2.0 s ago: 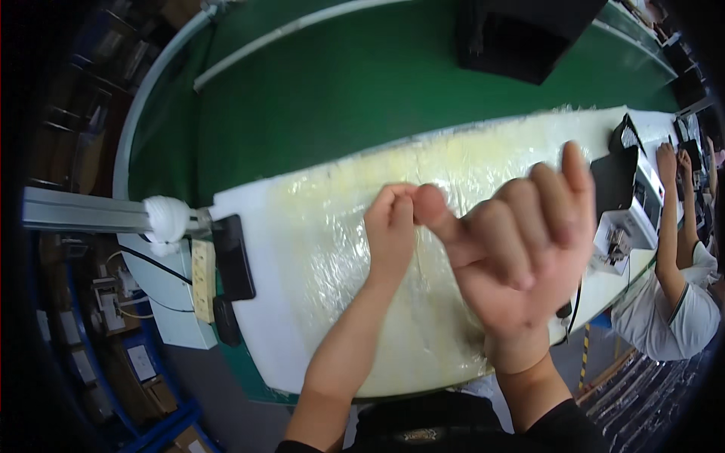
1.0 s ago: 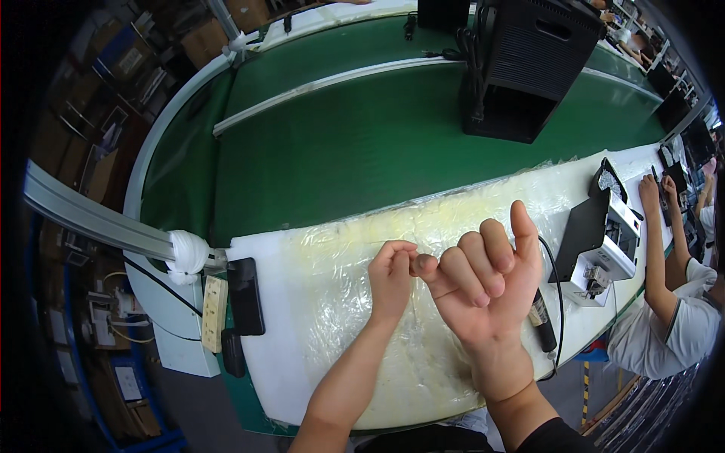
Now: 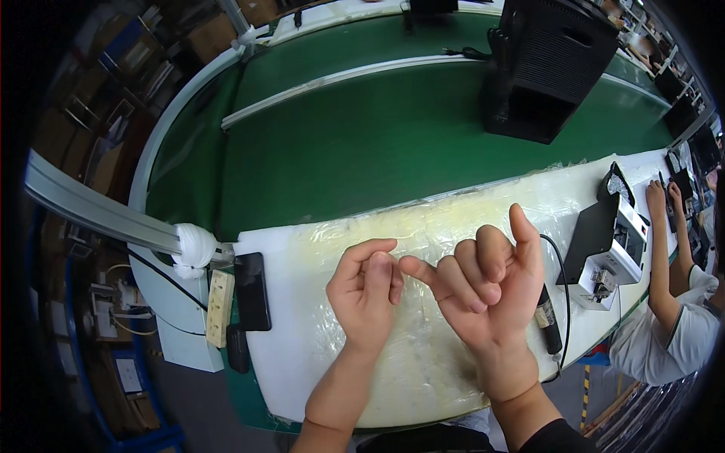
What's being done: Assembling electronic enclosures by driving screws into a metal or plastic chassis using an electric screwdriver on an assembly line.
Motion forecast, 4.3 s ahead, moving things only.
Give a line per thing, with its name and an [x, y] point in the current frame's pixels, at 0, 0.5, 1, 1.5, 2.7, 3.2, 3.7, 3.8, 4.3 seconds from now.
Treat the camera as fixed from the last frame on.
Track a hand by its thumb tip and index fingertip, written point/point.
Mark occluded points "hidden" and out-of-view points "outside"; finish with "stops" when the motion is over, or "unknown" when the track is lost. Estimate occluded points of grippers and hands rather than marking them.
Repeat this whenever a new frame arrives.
left hand: [378, 255]/[390, 244] [389, 249]/[383, 236] [366, 245]/[363, 235] [359, 261]/[369, 249] [384, 262]/[388, 249] [425, 289]/[418, 277] [427, 275]/[423, 263] [426, 273]/[421, 263] [423, 271]/[420, 258]
right hand: [514, 208]/[508, 280] [391, 400]/[408, 363] [397, 410]/[389, 358] [484, 207]/[471, 268] [411, 268]/[403, 287] [524, 297]/[492, 334] [677, 328]/[647, 376] [677, 333]/[649, 374] unknown

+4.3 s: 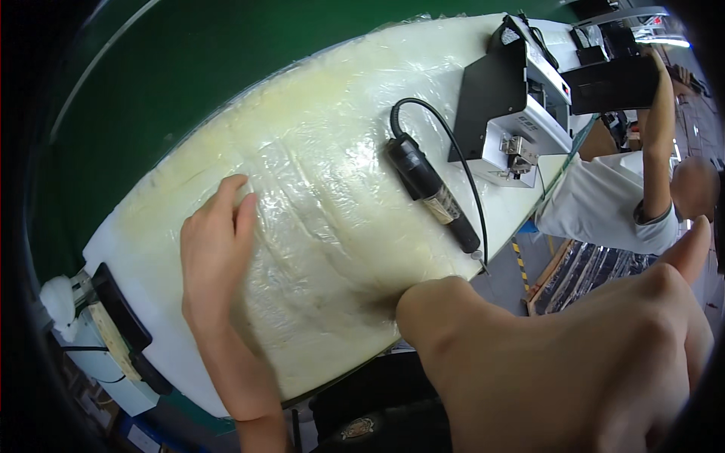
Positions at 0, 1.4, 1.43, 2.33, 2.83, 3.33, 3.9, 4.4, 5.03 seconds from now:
left hand: [248, 200]/[242, 183] [183, 205]/[188, 186] [180, 209]/[183, 189] [129, 244]/[129, 228] [106, 264]/[100, 232] [125, 271]/[105, 240] [95, 263]/[106, 247] [110, 279]/[109, 241] [106, 255]/[106, 230]

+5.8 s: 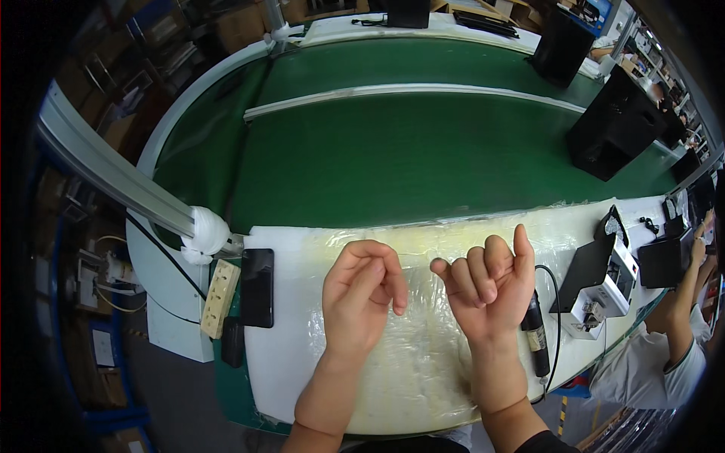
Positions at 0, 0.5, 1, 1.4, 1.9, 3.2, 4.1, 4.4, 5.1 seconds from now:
black vented enclosure with power cord: [408, 11] [408, 11] [408, 11] [408, 11] [408, 11] [408, 11] [408, 11] [408, 11] [506, 63]
left hand: [376, 262]/[384, 249] [355, 264]/[361, 262] [404, 280]/[411, 276] [432, 293]/[430, 283] [435, 290]/[430, 279] [432, 292]/[425, 268] [338, 247]/[384, 209] [389, 262]/[404, 254] [487, 25]/outside
right hand: [521, 228]/[502, 279] [516, 228]/[496, 279] [503, 223]/[499, 272] [504, 222]/[505, 275] [522, 224]/[514, 266] [563, 238]/[529, 186] [544, 224]/[510, 194] [462, 234]/[454, 222] [526, 204]/[525, 190]

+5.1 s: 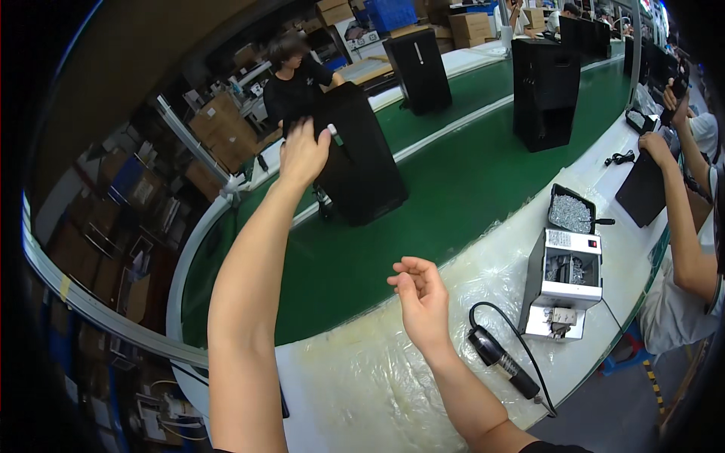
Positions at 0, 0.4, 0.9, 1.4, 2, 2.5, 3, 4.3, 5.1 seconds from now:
black vented enclosure with power cord: [355, 156] [375, 165] [372, 239] [350, 388] [354, 424] [372, 435] [349, 434] [340, 436] [365, 423]
black corded electric screwdriver: [504, 362] [504, 362] [504, 362] [504, 362] [512, 364] [625, 297] [593, 372] [346, 347] [618, 318]
left hand: [327, 134]/[308, 118] [357, 157]/[351, 150] [325, 175]/[327, 212] [231, 395]/[254, 410] [315, 382]/[315, 370] [419, 379]/[399, 348] [421, 379]/[397, 350] [423, 379]/[398, 348] [328, 417]/[312, 395]
right hand: [401, 276]/[402, 262] [409, 269]/[405, 260] [474, 251]/[473, 242] [462, 281]/[458, 269] [504, 361]/[517, 334] [611, 279]/[641, 263] [608, 347]/[658, 283] [312, 311]/[343, 286] [614, 287]/[638, 276]

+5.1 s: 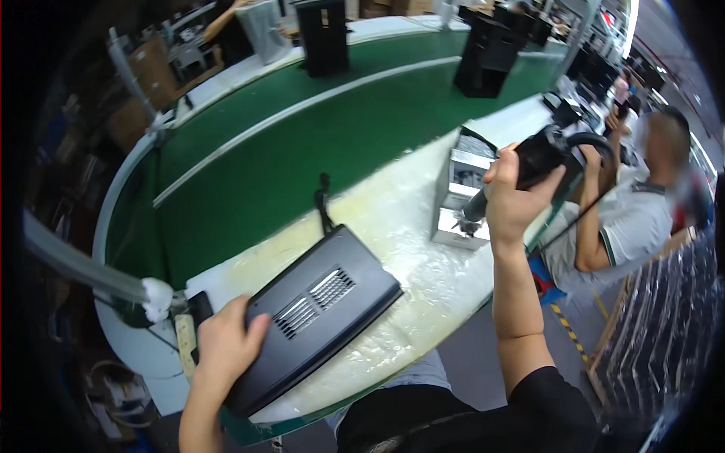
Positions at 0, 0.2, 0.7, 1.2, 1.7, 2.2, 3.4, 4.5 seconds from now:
black vented enclosure with power cord: [308, 317] [319, 311] [326, 308] [316, 323] [311, 327] [314, 326] [326, 310] [316, 254]
black corded electric screwdriver: [515, 173] [524, 185] [520, 189] [228, 227] [254, 260] [227, 232] [500, 169] [528, 163]
left hand: [272, 315]/[253, 294] [266, 302]/[253, 300] [315, 302]/[288, 286] [319, 303]/[290, 283] [300, 297]/[292, 282] [306, 299]/[286, 282] [239, 310]/[243, 304] [315, 167]/[277, 139]
right hand: [508, 151]/[526, 147] [509, 173]/[532, 167] [562, 158]/[570, 104] [216, 241]/[269, 75] [217, 305]/[250, 101] [208, 264]/[268, 78] [520, 146]/[539, 59] [522, 144]/[533, 138]

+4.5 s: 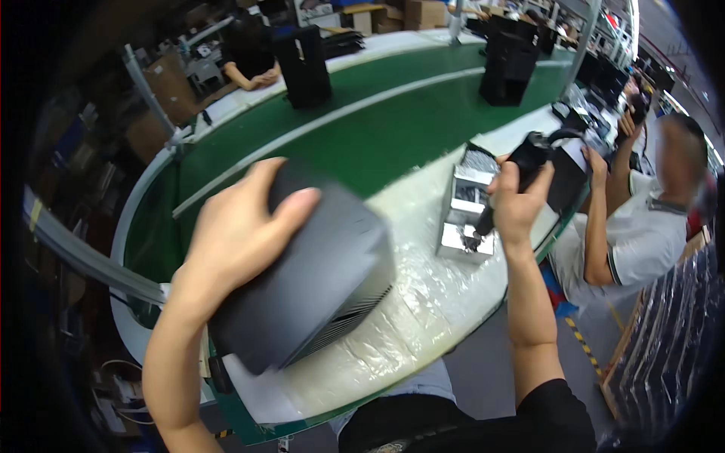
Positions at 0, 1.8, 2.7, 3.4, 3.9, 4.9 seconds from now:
black vented enclosure with power cord: [308, 272] [323, 243] [341, 254] [339, 266] [338, 268] [343, 260]
black corded electric screwdriver: [513, 179] [574, 125] [544, 185] [292, 126] [288, 133] [516, 200]
left hand: [304, 196]/[274, 169] [212, 180]/[249, 189] [328, 187]/[325, 192] [325, 255]/[306, 235] [323, 256]/[308, 235] [283, 324]/[271, 307]
right hand: [510, 160]/[522, 152] [595, 84]/[573, 85] [555, 153]/[562, 141] [263, 113]/[291, 90] [259, 129]/[282, 104] [509, 182]/[524, 178]

